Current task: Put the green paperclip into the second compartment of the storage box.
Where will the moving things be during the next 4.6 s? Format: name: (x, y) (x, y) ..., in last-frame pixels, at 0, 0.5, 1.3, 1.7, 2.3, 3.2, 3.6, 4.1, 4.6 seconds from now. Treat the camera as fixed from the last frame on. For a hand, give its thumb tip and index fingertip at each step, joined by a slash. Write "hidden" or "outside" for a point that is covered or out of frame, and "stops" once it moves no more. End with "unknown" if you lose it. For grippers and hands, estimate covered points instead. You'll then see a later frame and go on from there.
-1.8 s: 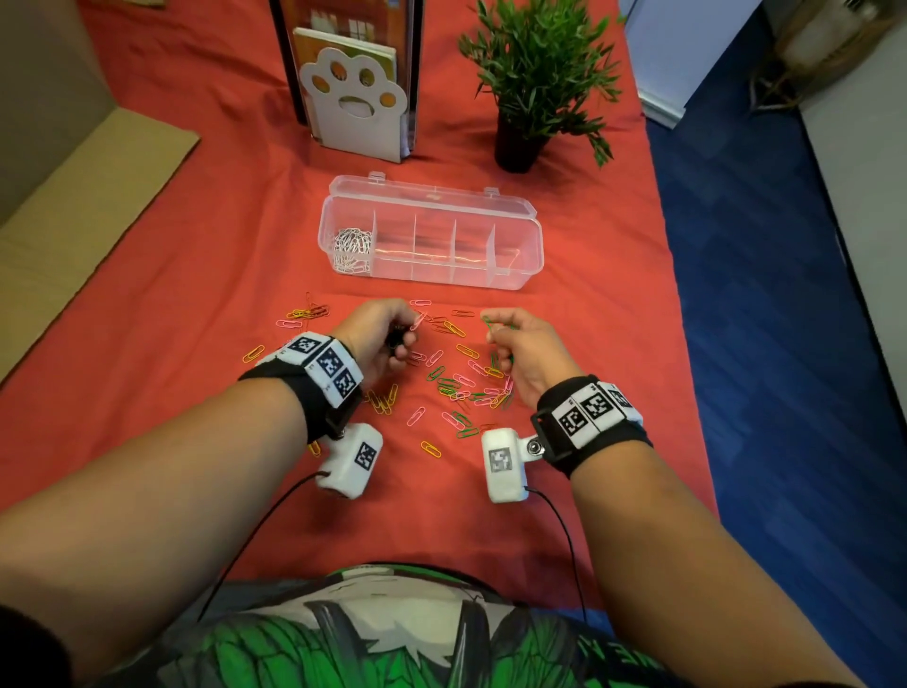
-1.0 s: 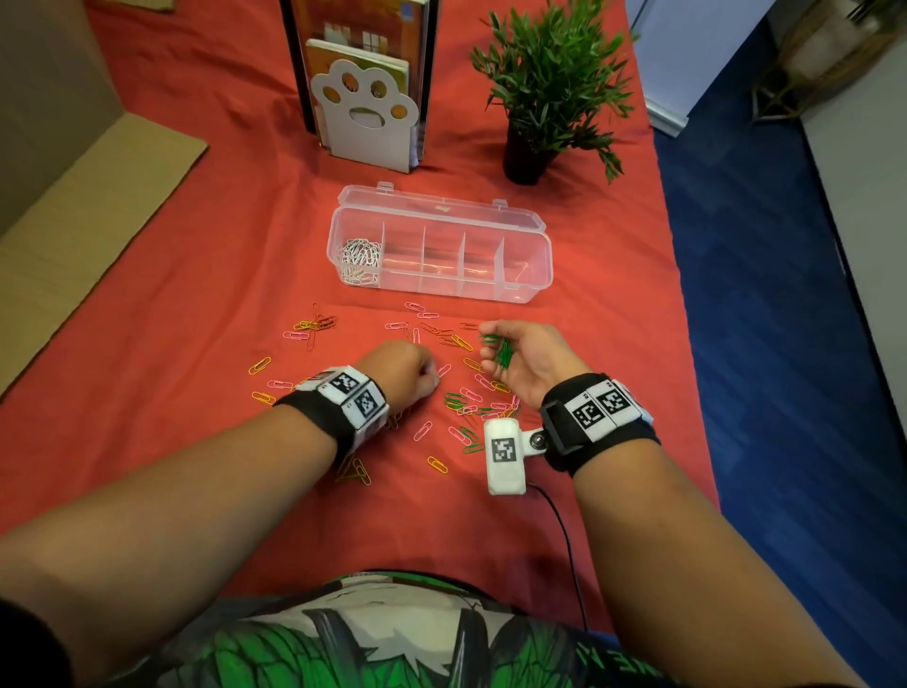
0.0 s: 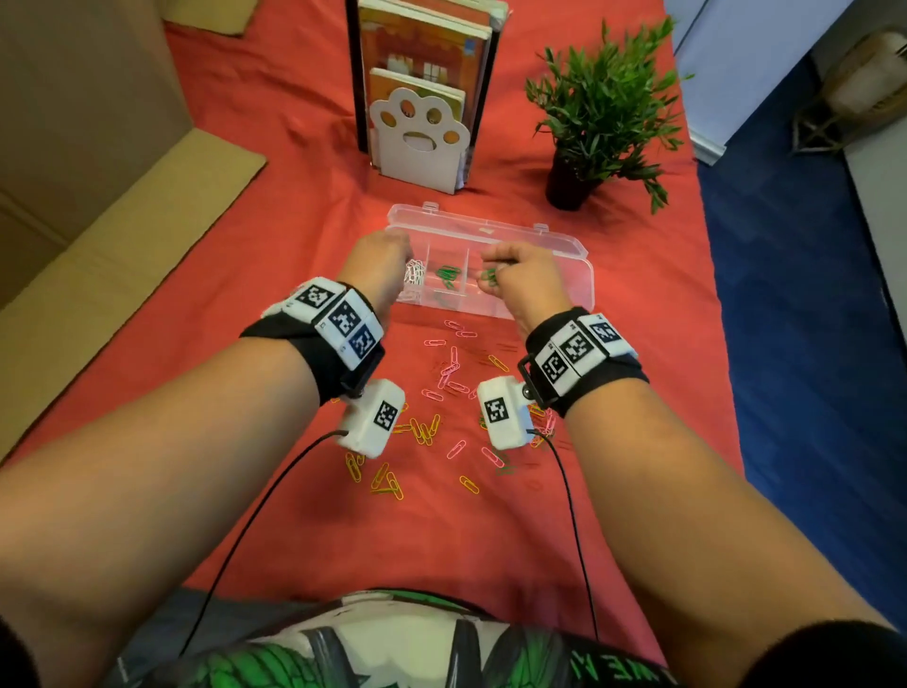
left hand: (406, 251)/(408, 249) (425, 391)/(435, 386) (481, 424)/(476, 418) (467, 405)/(483, 404) (469, 415)/(466, 419) (484, 437)/(487, 425) (499, 443)/(511, 432) (478, 422)/(491, 416) (501, 440)/(496, 444)
right hand: (502, 284)/(480, 263) (514, 318)/(495, 309) (523, 444)/(523, 438) (562, 428)/(548, 419) (561, 423)/(548, 421) (544, 392)/(532, 403) (530, 395)/(537, 395) (549, 389)/(547, 384) (568, 433)/(560, 437)

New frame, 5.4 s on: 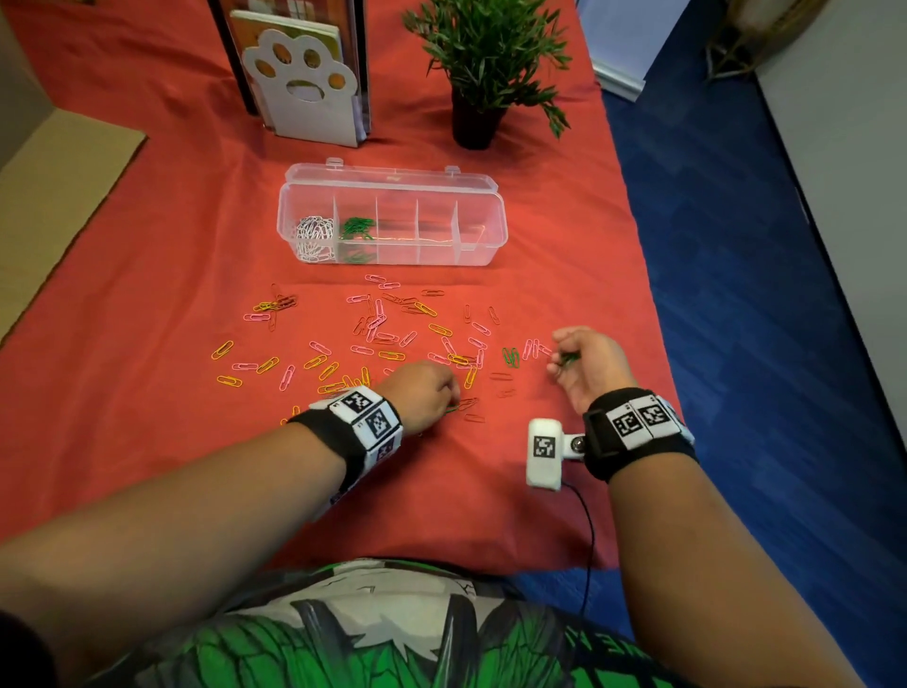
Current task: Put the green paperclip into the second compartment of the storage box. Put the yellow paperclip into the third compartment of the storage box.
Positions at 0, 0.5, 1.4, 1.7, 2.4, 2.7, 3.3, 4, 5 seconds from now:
bunch of green paperclips: hidden hidden (392, 363) hidden hidden hidden (330, 241) (343, 225) hidden
bunch of green paperclips: (568, 359) hidden hidden hidden hidden hidden (445, 279) hidden hidden
left hand: (445, 385)/(453, 392) (445, 385)/(441, 396) (402, 350)/(423, 340) (415, 338)/(425, 356) (482, 335)/(484, 339) (487, 316)/(485, 328) (343, 219)/(350, 214) (283, 273)/(293, 264) (335, 432)/(340, 416)
right hand: (563, 354)/(556, 339) (570, 354)/(571, 350) (512, 363)/(517, 345) (518, 339)/(505, 333) (523, 366)/(527, 349) (512, 356)/(519, 345) (445, 265)/(434, 263) (374, 190)/(347, 184) (415, 425)/(401, 410)

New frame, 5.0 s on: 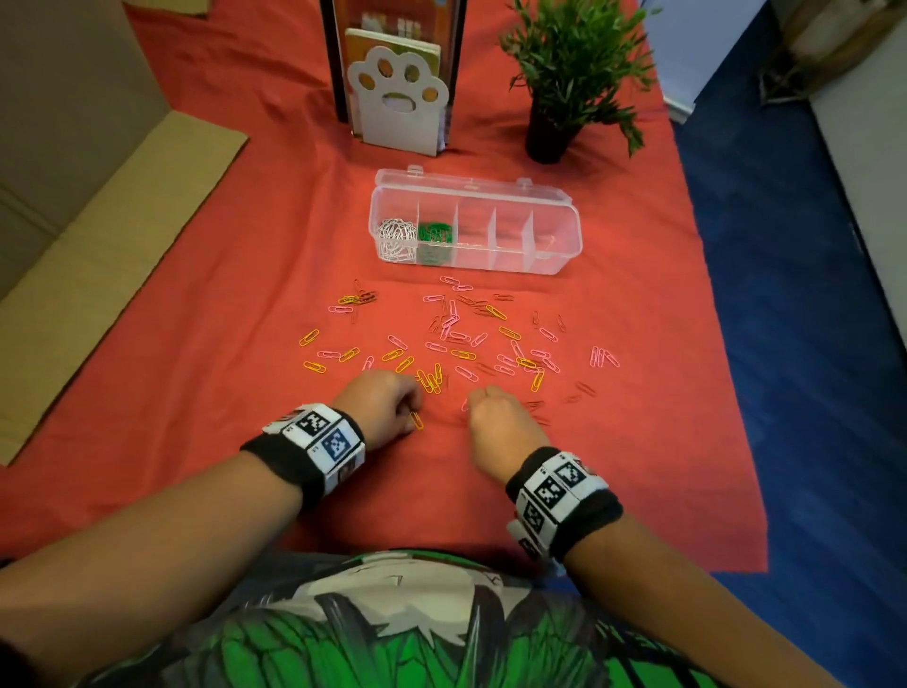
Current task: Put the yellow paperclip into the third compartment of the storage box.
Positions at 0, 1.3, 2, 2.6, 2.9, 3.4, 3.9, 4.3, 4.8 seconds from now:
bunch of yellow paperclips: hidden hidden hidden (326, 372) (331, 383) (330, 373) (329, 362) (327, 352) hidden
bunch of yellow paperclips: hidden hidden (463, 350) (451, 369) (445, 379) (434, 396) (435, 391) (435, 387) hidden
left hand: (411, 423)/(416, 408) (360, 370)/(350, 384) (384, 393)/(373, 411) (338, 321)/(348, 337) (349, 325)/(345, 338) (360, 378)/(350, 377) (365, 417)/(357, 419) (333, 352)/(345, 354) (328, 335)/(323, 352)
right hand: (488, 422)/(471, 407) (419, 377)/(445, 358) (465, 349)/(450, 336) (398, 379)/(404, 354) (410, 375)/(408, 368) (409, 375)/(411, 374) (406, 429)/(399, 415) (420, 376)/(419, 375) (402, 348)/(400, 349)

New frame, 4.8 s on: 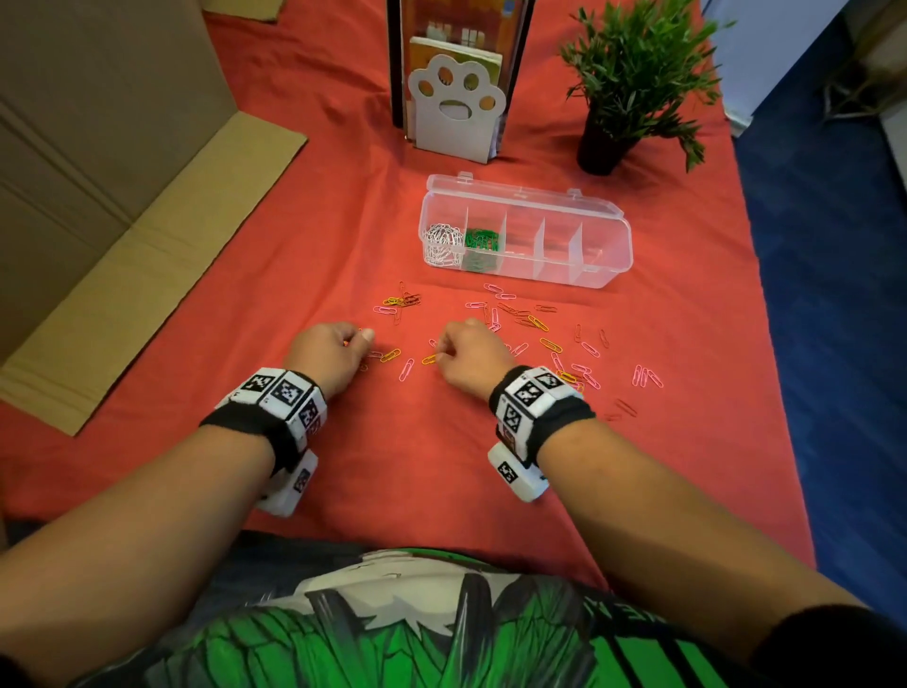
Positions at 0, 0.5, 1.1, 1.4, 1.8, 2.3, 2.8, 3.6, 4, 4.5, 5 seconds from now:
bunch of yellow paperclips: hidden hidden hidden hidden (337, 319) hidden hidden (442, 301) (516, 233) (537, 240) hidden
bunch of yellow paperclips: hidden hidden hidden hidden hidden hidden hidden (530, 336) (598, 351) hidden hidden
left hand: (373, 335)/(367, 351) (369, 356)/(358, 362) (358, 328)/(351, 325) (347, 331)/(346, 335) (341, 304)/(343, 301) (396, 283)/(398, 284) (386, 285)/(383, 292) (438, 276)/(464, 281) (522, 207)/(535, 211) (544, 201)/(535, 197) (466, 288)/(474, 278)
right hand: (443, 353)/(441, 353) (433, 342)/(428, 344) (419, 294)/(400, 282) (447, 302)/(426, 290) (448, 301)/(440, 297) (407, 375)/(403, 373) (401, 370)/(397, 359) (535, 313)/(507, 308) (590, 324)/(578, 319) (623, 309)/(597, 296) (538, 233)/(516, 195)

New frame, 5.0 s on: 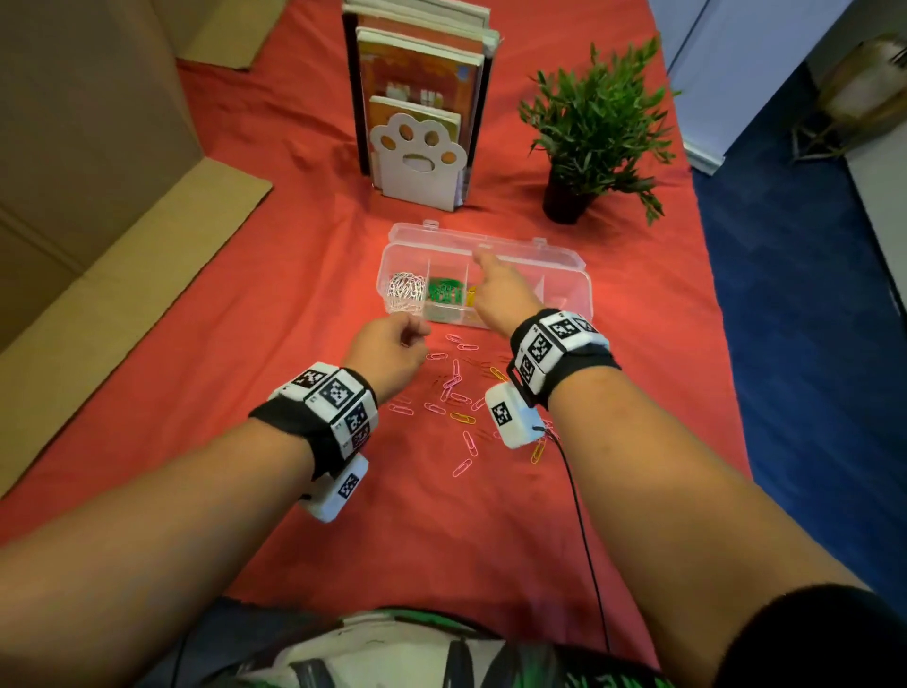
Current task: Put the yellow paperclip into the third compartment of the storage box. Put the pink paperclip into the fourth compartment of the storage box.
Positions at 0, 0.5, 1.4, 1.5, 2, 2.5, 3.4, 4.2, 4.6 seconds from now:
left hand: (421, 344)/(430, 334) (460, 410)/(465, 402) (464, 395)/(466, 394) (468, 395)/(480, 385) (490, 358)/(501, 371) (493, 377)/(510, 365) (469, 329)/(488, 324) (389, 370)/(400, 353) (396, 410)/(407, 387)
right hand: (494, 290)/(474, 250) (557, 373)/(542, 374) (572, 440)/(560, 436) (564, 447)/(557, 449) (552, 454)/(551, 442) (554, 463)/(556, 444) (519, 369)/(519, 368) (494, 291)/(471, 280) (477, 401)/(468, 407)

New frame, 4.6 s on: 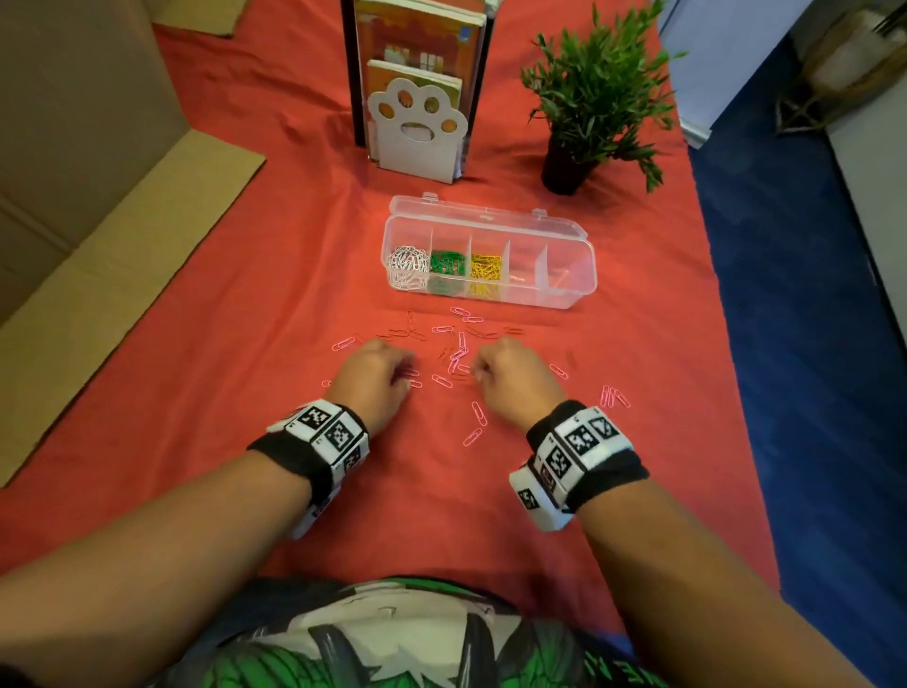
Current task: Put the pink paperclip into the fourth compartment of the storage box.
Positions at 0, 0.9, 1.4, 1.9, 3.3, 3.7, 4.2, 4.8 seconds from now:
bunch of pink paperclips: hidden hidden (416, 361) (421, 369) hidden hidden (363, 359) hidden
left hand: (407, 382)/(416, 359) (404, 378)/(415, 376) (412, 361)/(420, 358) (425, 350)/(440, 349) (366, 377)/(362, 370) (343, 392)/(339, 389) (364, 340)/(375, 345) (350, 345)/(341, 348)
right hand: (487, 371)/(478, 377) (514, 423)/(490, 426) (502, 432)/(492, 414) (542, 387)/(535, 383) (525, 384)/(519, 372) (523, 375)/(515, 378) (491, 428)/(486, 412) (511, 375)/(488, 372)

